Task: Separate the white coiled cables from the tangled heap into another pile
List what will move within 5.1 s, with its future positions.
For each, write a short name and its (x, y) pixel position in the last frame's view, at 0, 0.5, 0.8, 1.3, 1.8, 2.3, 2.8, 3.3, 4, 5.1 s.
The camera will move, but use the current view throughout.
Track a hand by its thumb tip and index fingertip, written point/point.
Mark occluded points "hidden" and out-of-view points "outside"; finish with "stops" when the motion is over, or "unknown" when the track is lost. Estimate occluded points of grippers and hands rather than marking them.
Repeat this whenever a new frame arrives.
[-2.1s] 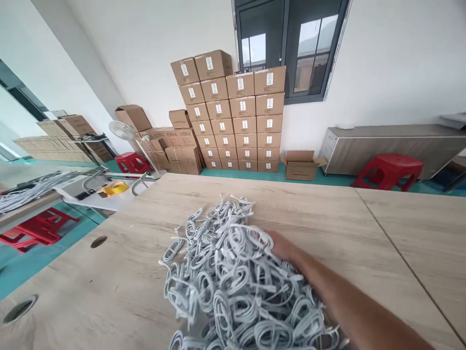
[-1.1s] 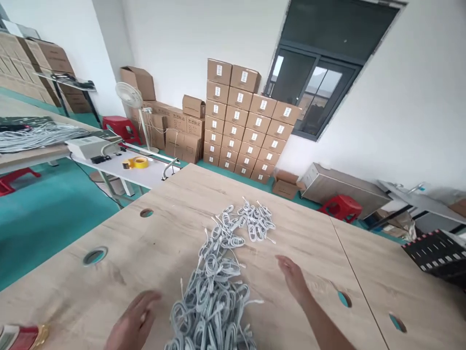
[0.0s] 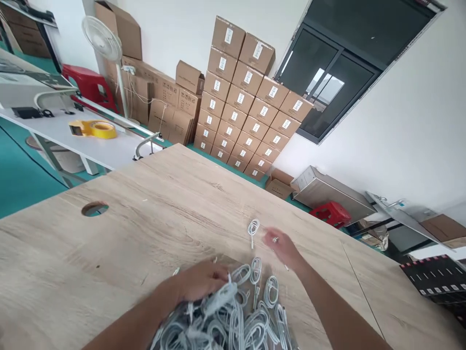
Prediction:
tangled heap of white cables: (222, 321) outside outside hidden outside stops
left hand: (230, 284)/(233, 292) outside (202, 303)/(202, 271) outside unknown
right hand: (260, 242)/(260, 238) outside/(239, 349) outside unknown

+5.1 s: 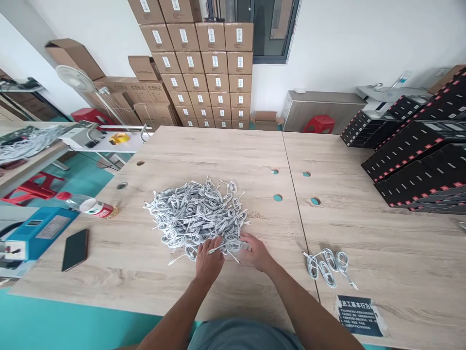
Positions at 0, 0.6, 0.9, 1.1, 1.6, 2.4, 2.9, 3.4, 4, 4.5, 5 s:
white coiled cable: hidden (191, 253) (284, 266) (319, 266) hidden hidden hidden hidden hidden hidden hidden
white coiled cable: (234, 245) (245, 240) (327, 250) (329, 246) (329, 246) (329, 246) hidden hidden hidden hidden hidden
white coiled cable: hidden hidden hidden hidden (271, 260) (305, 250) (305, 250) (305, 250) (305, 250) hidden hidden
white coiled cable: hidden hidden hidden hidden (250, 246) (248, 245) (322, 253) hidden hidden hidden hidden
white coiled cable: hidden hidden hidden hidden hidden (196, 225) (238, 230) hidden hidden hidden hidden
white coiled cable: hidden hidden hidden hidden hidden hidden hidden (240, 229) (254, 232) (310, 237) (310, 237)
white coiled cable: hidden hidden hidden hidden hidden hidden hidden (215, 252) (217, 263) (296, 273) hidden
left hand: (217, 253)/(223, 238) (192, 254)/(193, 255) (266, 268)/(262, 265) (234, 264)/(235, 260) (222, 228)/(222, 226) (201, 224)/(201, 229) (238, 232)/(241, 231) (223, 271)/(230, 263) (219, 264)/(219, 263) (248, 271)/(246, 261) (158, 256)/(136, 263)
right hand: (244, 249)/(240, 241) (248, 245)/(247, 243) (322, 253)/(322, 248) (275, 253)/(274, 247) (279, 260)/(275, 261) (249, 245)/(249, 234) (323, 252)/(321, 250) (245, 229)/(247, 236) (257, 241)/(254, 244) (267, 238)/(267, 231) (249, 231)/(251, 229)

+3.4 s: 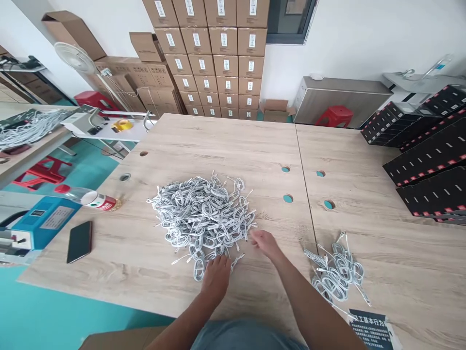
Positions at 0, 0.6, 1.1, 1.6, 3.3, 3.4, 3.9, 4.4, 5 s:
white coiled cable: (246, 229) (262, 235) (322, 244) (322, 244) hidden hidden hidden hidden hidden
white coiled cable: (220, 254) (222, 268) (307, 284) hidden hidden hidden hidden hidden hidden
white coiled cable: hidden hidden hidden hidden hidden (240, 223) (287, 242) hidden hidden
white coiled cable: (240, 184) (240, 184) (240, 184) (240, 184) (240, 184) (240, 184) (240, 184) (239, 188) (313, 240)
left hand: (229, 275)/(235, 266) (224, 271)/(224, 268) (255, 279)/(252, 267) (161, 253)/(139, 259) stops
right hand: (252, 232)/(254, 239) (266, 248)/(263, 250) (276, 244)/(275, 235) (257, 235)/(259, 232) unknown

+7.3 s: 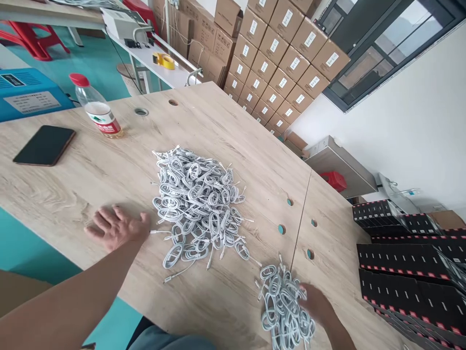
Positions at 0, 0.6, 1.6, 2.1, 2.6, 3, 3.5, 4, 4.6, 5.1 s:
white coiled cable: (242, 250) (257, 236) hidden hidden hidden hidden hidden hidden hidden hidden
white coiled cable: hidden hidden (227, 227) (241, 232) hidden hidden hidden hidden hidden hidden
white coiled cable: hidden hidden hidden hidden hidden (232, 196) (280, 252) hidden hidden hidden
white coiled cable: hidden hidden hidden hidden hidden hidden (247, 189) (247, 189) (225, 176) hidden
right hand: (295, 290)/(292, 284) (254, 241)/(254, 241) (239, 224)/(243, 218) (239, 228)/(242, 214) (268, 243)/(270, 235) (232, 197)/(238, 192) (278, 251)/(276, 249) (247, 213)/(249, 203) (224, 183)/(225, 182) unknown

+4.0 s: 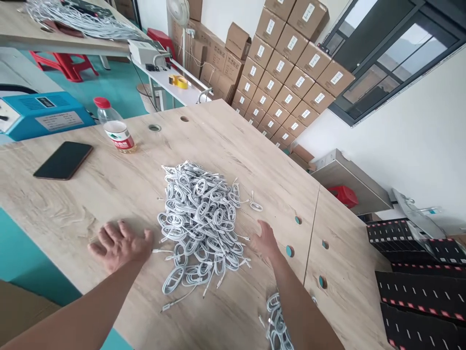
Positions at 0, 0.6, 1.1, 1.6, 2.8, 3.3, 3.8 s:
white coiled cable: (256, 206) (234, 192) hidden hidden hidden hidden hidden
white coiled cable: hidden hidden hidden hidden (228, 215) (273, 254) hidden
right hand: (256, 232)/(258, 221) (232, 198)/(234, 198) unknown

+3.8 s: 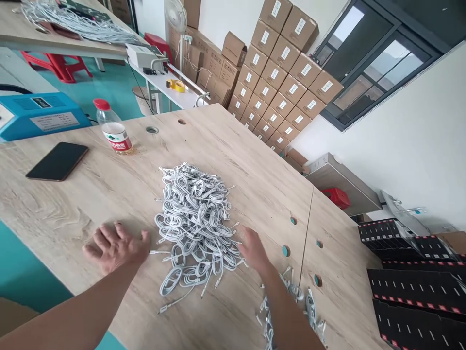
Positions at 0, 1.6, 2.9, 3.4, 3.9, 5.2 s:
white coiled cable: hidden hidden hidden hidden (237, 256) (228, 240)
right hand: (241, 244)/(239, 228) (262, 254)/(262, 262) (277, 277)/(276, 265) (232, 245)/(232, 240) unknown

